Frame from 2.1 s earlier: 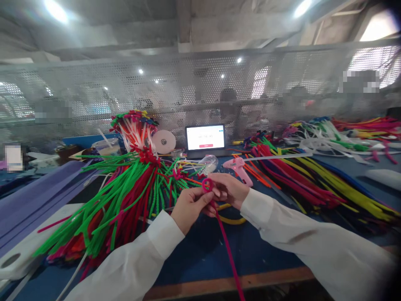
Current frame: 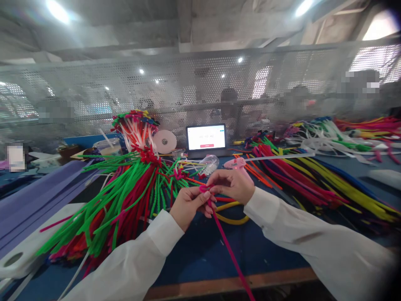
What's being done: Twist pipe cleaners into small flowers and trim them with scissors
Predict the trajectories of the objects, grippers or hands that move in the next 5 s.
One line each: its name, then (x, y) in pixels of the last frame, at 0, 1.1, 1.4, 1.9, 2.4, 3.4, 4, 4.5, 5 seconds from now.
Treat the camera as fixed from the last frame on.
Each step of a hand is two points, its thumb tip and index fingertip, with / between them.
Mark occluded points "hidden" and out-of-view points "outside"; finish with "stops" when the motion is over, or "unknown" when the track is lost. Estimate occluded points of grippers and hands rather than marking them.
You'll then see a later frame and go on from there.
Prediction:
magenta pipe cleaner: (221, 229) (219, 228) (218, 229) (222, 224) (222, 224) (219, 226) (198, 219) (200, 225) (200, 226)
left hand: (211, 192)/(215, 200) (209, 189)/(214, 200) (209, 190)/(215, 201) (201, 191)/(208, 189) (203, 187)/(205, 186) (202, 189)/(205, 190) (207, 189)/(210, 196) (211, 195)/(216, 203) (213, 195)/(216, 203)
right hand: (212, 191)/(209, 186) (210, 189)/(207, 187) (211, 189)/(208, 191) (211, 191)/(209, 191) (210, 187)/(208, 186) (208, 185)/(214, 190) (214, 183)/(208, 182) (220, 197)/(209, 185) (219, 189)/(210, 185)

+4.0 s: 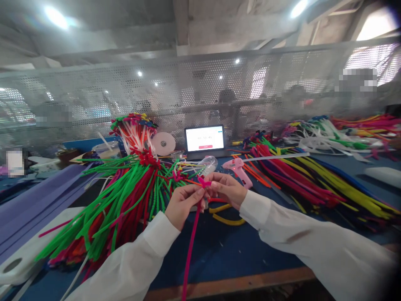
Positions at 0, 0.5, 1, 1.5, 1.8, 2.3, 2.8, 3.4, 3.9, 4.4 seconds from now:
magenta pipe cleaner: (196, 221) (198, 226) (198, 227) (192, 228) (211, 196) (204, 171) (195, 182) (175, 163) (178, 148) (189, 159)
yellow and red handled scissors: (216, 208) (216, 208) (216, 208) (216, 208) (216, 208) (216, 208) (216, 208) (214, 197) (213, 189) (213, 190)
left hand: (205, 191)/(208, 197) (209, 197)/(214, 204) (210, 197)/(214, 205) (207, 197)/(211, 202) (195, 195)/(203, 193) (206, 200)/(208, 181) (201, 188)/(201, 187) (176, 173)/(174, 169) (160, 164)/(162, 164) (172, 170)/(173, 171)
right hand: (211, 185)/(206, 184) (217, 198)/(207, 187) (216, 191)/(208, 187) (209, 188)/(211, 188) (209, 203)/(212, 201) (206, 192)/(206, 192) (213, 185)/(212, 184) (219, 204)/(220, 199) (217, 192)/(211, 207) (217, 193)/(212, 207)

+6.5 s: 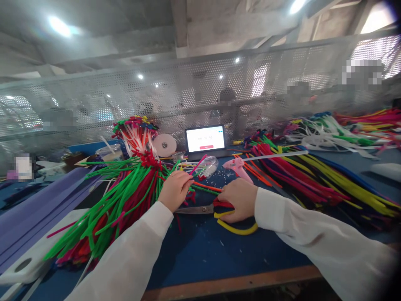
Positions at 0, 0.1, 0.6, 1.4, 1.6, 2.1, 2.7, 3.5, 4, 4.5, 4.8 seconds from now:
magenta pipe cleaner: (197, 167) (199, 173) (210, 189) (202, 188) (204, 189) (211, 193) stops
left hand: (194, 183)/(196, 180) (193, 183)/(195, 184) (202, 194)/(205, 193) (201, 187)/(201, 191) (206, 190)/(204, 195) (212, 197)/(212, 203) stops
right hand: (223, 218)/(227, 203) (220, 209)/(223, 196) (212, 186)/(215, 189) (212, 190)/(214, 188) (212, 190)/(215, 189) (213, 184)/(214, 194) (213, 183)/(213, 193) (214, 178)/(213, 193) (214, 181)/(213, 190) stops

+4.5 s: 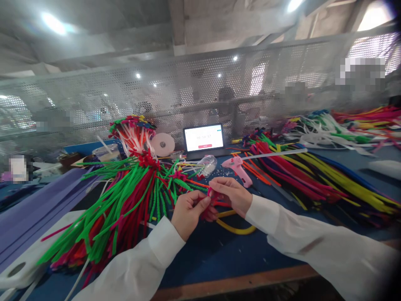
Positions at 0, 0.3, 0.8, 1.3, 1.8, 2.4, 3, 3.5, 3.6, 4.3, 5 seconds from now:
magenta pipe cleaner: (211, 193) (209, 192) (210, 193) (213, 200) (208, 202) (209, 199) (212, 197) (209, 204) (210, 202) (210, 195) (211, 196)
left hand: (212, 197)/(212, 205) (211, 196)/(211, 203) (211, 196)/(212, 202) (205, 206)/(209, 208) (204, 205)/(207, 209) (203, 201)/(206, 204) (205, 197)/(207, 206) (208, 198)/(209, 211) (207, 198)/(208, 209) (203, 200)/(204, 204) (201, 200)/(204, 202)
right hand: (211, 183)/(212, 194) (212, 183)/(210, 193) (213, 182)/(212, 193) (207, 189)/(215, 206) (209, 199)/(214, 203) (209, 195)/(208, 196) (213, 199)/(212, 196) (217, 198)/(212, 201) (215, 200)/(211, 199) (212, 196)/(212, 198) (211, 192)/(212, 199)

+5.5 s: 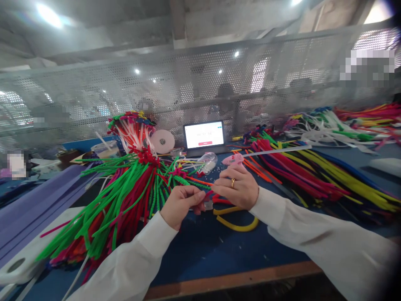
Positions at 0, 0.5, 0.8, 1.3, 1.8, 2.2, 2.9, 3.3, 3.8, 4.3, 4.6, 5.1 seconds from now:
magenta pipe cleaner: (208, 196) (213, 192) (211, 191) (210, 192) (211, 195) (213, 196) (207, 191) (207, 192) (208, 193) (213, 203) stops
left hand: (208, 193)/(206, 203) (212, 199)/(212, 205) (216, 200)/(216, 204) (217, 200)/(218, 205) (221, 203)/(223, 205) (220, 203)/(222, 207) (213, 196)/(215, 200) (213, 197)/(215, 201) (213, 198)/(214, 200) (208, 199)/(212, 198) (209, 200)/(211, 201) (208, 200)/(210, 203)
right hand: (218, 189)/(214, 193) (212, 183)/(215, 183) (212, 181)/(212, 192) (212, 183)/(213, 193) (213, 186)/(217, 195) (216, 192)/(219, 195) (212, 194)/(208, 189) (214, 194)/(214, 194) (213, 191)/(215, 192) (210, 194)/(215, 197) stops

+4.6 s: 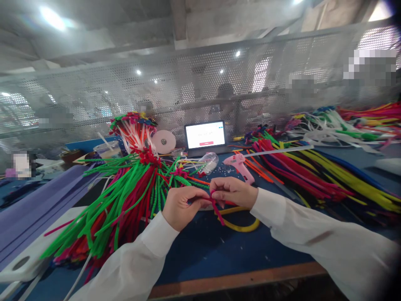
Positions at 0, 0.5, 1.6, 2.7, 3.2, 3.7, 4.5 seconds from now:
magenta pipe cleaner: (214, 204) (213, 205) (207, 190) (208, 196) (210, 189) (211, 199) (208, 186)
left hand: (210, 201)/(212, 201) (209, 200)/(211, 203) (209, 193)/(211, 195) (214, 198)/(212, 199) (211, 198)/(212, 197) (201, 202)/(208, 202) (208, 193)/(208, 192)
right hand: (211, 195)/(215, 198) (211, 196)/(214, 199) (213, 188)/(209, 185) (212, 192)/(213, 190) (211, 192)/(212, 190) (210, 204)/(212, 203) (215, 187)/(203, 185)

